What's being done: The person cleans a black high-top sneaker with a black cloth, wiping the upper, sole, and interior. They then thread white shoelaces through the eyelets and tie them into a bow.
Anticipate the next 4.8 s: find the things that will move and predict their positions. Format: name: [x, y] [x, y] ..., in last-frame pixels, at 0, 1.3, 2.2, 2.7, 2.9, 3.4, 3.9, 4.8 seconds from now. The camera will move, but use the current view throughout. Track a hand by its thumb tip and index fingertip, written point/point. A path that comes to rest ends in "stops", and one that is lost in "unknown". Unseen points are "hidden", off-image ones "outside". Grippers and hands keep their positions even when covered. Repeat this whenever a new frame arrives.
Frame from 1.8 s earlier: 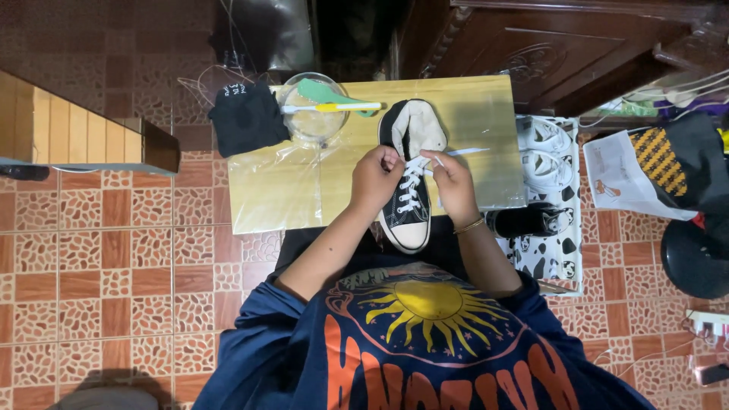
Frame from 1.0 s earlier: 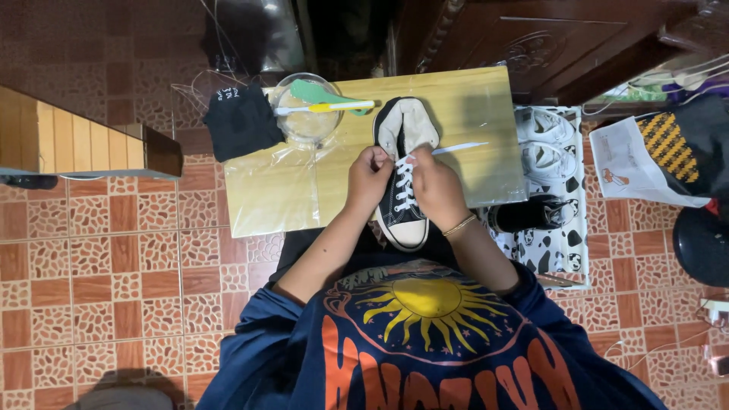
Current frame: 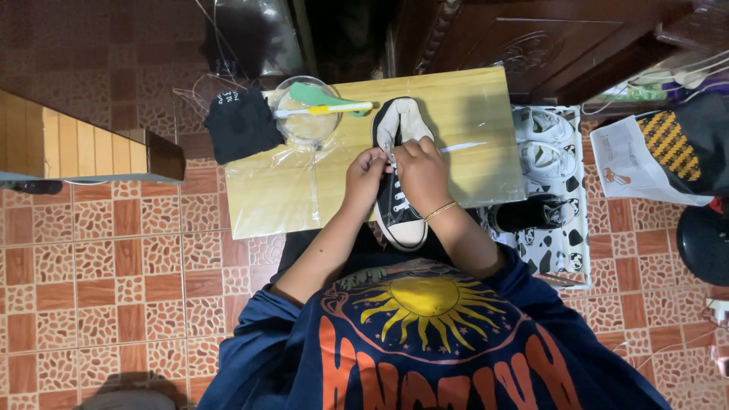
white shoelace: [394, 174] [397, 166] [396, 162] [402, 164] [403, 163] [402, 179] [404, 175] [408, 196]
left hand: [384, 158]/[387, 153] [258, 158]/[262, 156] [205, 156]/[209, 151] [224, 176]/[222, 177] [329, 215]/[323, 209] [433, 260]/[422, 254] [429, 233]/[423, 197] [400, 192]/[415, 170]
right hand: [398, 152]/[397, 154] [424, 133]/[421, 132] [522, 114]/[516, 105] [556, 159]/[578, 143] [464, 198]/[483, 172] [425, 227]/[421, 221] [425, 224]/[417, 226] [427, 197]/[418, 199]

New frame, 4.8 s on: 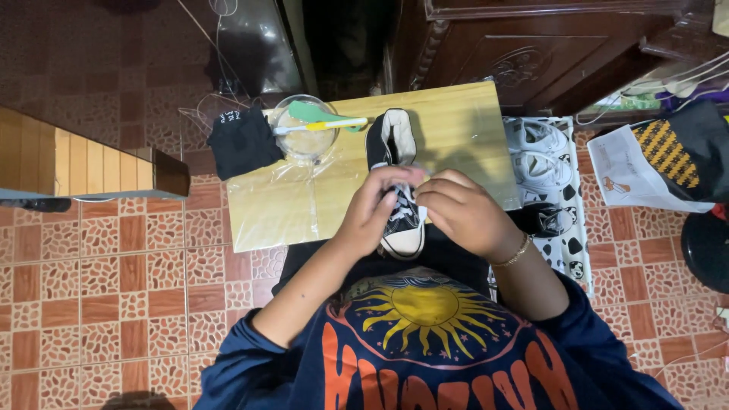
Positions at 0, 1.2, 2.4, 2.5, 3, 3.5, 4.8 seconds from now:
white shoelace: [404, 199] [399, 174] [399, 176] [400, 178] [400, 175] [405, 177] [403, 183]
left hand: [396, 195]/[411, 175] [288, 197]/[291, 189] [368, 177]/[364, 180] [366, 180]/[361, 181] [383, 173]/[387, 169] [397, 171]/[413, 164] [405, 176]/[398, 169]
right hand: [423, 201]/[415, 202] [517, 160]/[522, 165] [421, 167]/[421, 169] [421, 168]/[420, 170] [433, 153]/[426, 155] [406, 176]/[399, 163] [403, 180]/[401, 177]

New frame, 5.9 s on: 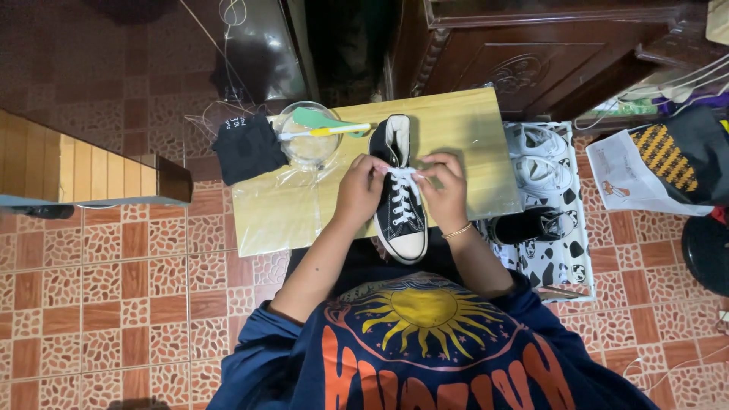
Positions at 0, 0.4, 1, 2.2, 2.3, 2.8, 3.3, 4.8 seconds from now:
black high-top sneaker: [399, 190] [399, 190] [399, 186] [402, 174] [402, 174] [402, 174] [402, 174] [412, 164]
white shoelace: [401, 179] [399, 177] [410, 162] stops
black cloth: [248, 148] [248, 148] [248, 148] [248, 148] [249, 140] [250, 146] [394, 242] [410, 183]
left hand: [383, 174]/[387, 171] [364, 174]/[364, 174] [389, 135]/[408, 129] [240, 148]/[215, 145] [240, 151]/[215, 149] [220, 157]/[201, 149] [360, 242]/[348, 220] [363, 174]/[358, 163]
right hand: [413, 174]/[418, 176] [424, 166]/[432, 167] [393, 250]/[418, 194] [469, 198]/[470, 183] [467, 201]/[468, 186] [455, 208]/[455, 193] [430, 231]/[394, 218] [432, 205]/[407, 184]

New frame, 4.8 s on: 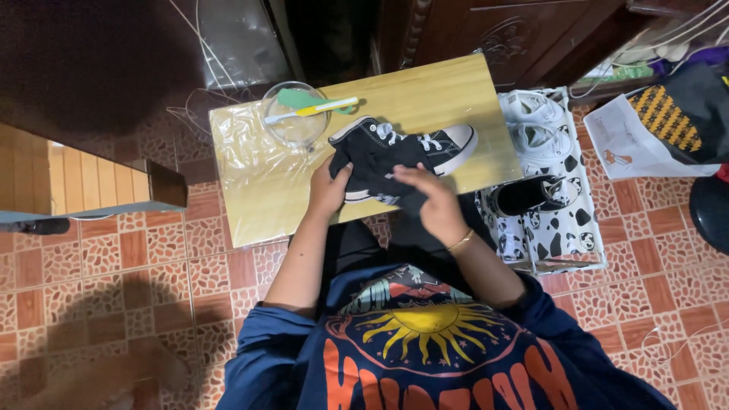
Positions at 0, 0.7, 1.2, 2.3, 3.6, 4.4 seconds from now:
black high-top sneaker: [401, 151] [391, 164] [401, 166] [402, 169] [416, 147] [408, 139]
black cloth: [393, 173] [460, 159] [496, 141] [451, 103] [382, 138] [361, 155]
left hand: [351, 165]/[346, 154] [351, 169]/[345, 155] [355, 176]/[350, 161] [383, 187]/[385, 176] [374, 181]/[342, 148] [371, 182]/[322, 138]
right hand: [423, 193]/[396, 173] [467, 182]/[442, 165] [503, 137]/[508, 128] [453, 129]/[441, 108] [386, 161]/[363, 145] [384, 183]/[354, 168]

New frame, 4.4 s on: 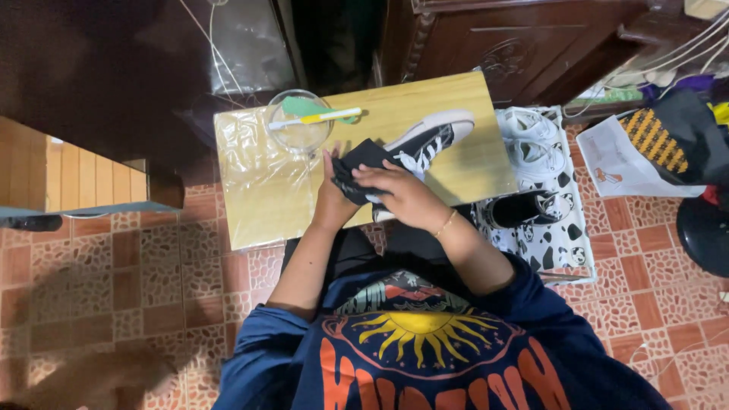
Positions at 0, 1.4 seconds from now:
black high-top sneaker: [408, 155] [397, 169]
black cloth: [363, 169] [468, 146]
left hand: [370, 195]/[324, 151] [370, 185]/[362, 169]
right hand: [383, 197]/[355, 181] [477, 160]/[481, 145]

